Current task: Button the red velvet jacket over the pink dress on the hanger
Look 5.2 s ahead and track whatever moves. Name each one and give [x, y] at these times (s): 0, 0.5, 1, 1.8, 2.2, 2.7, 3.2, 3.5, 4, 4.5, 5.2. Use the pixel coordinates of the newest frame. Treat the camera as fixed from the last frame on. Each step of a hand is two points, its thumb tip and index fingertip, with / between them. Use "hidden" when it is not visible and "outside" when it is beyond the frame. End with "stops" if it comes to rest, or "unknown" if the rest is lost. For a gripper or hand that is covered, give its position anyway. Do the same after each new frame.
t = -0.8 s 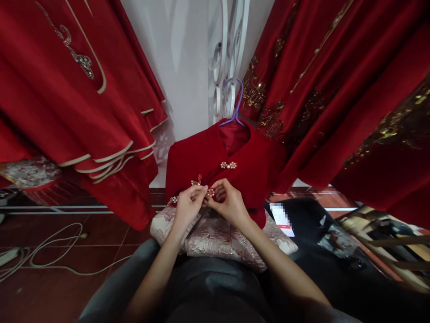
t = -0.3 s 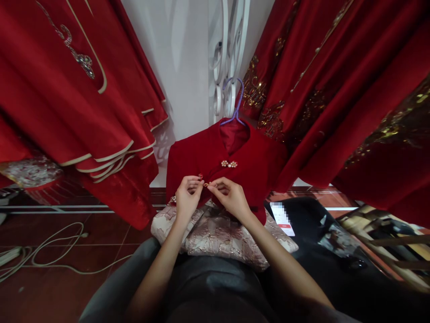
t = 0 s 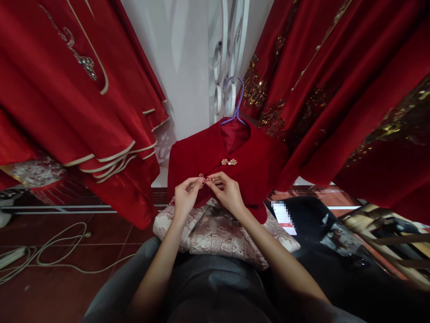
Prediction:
left hand: [203, 180]/[202, 179] [206, 184]/[205, 182] [189, 203]/[192, 199] [203, 207]/[200, 204] [203, 206]/[202, 203] [195, 202]/[190, 197] [205, 206]/[200, 204] [207, 202]/[200, 201] [204, 184]/[206, 180] [209, 184]/[208, 178] [232, 167]/[234, 164]
right hand: [208, 182]/[208, 180] [211, 181]/[207, 177] [226, 207]/[226, 202] [205, 202]/[205, 200] [206, 201]/[205, 199] [215, 199]/[214, 195] [207, 205]/[208, 201] [209, 204]/[210, 201] [236, 213]/[231, 211] [234, 199]/[229, 196] [236, 196]/[232, 193]

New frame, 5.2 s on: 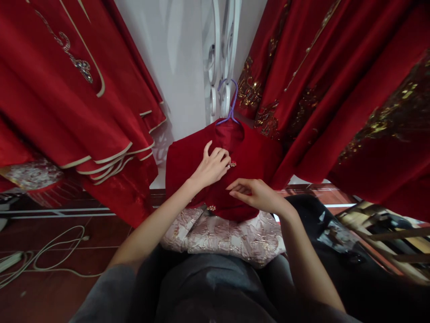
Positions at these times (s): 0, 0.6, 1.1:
red velvet jacket: [227, 174] [223, 176] [224, 145]
left hand: [228, 166]/[230, 164] [206, 155]/[209, 139] [175, 146]/[175, 143]
right hand: [232, 194]/[228, 192] [229, 154]/[234, 148] [265, 132]/[268, 140]

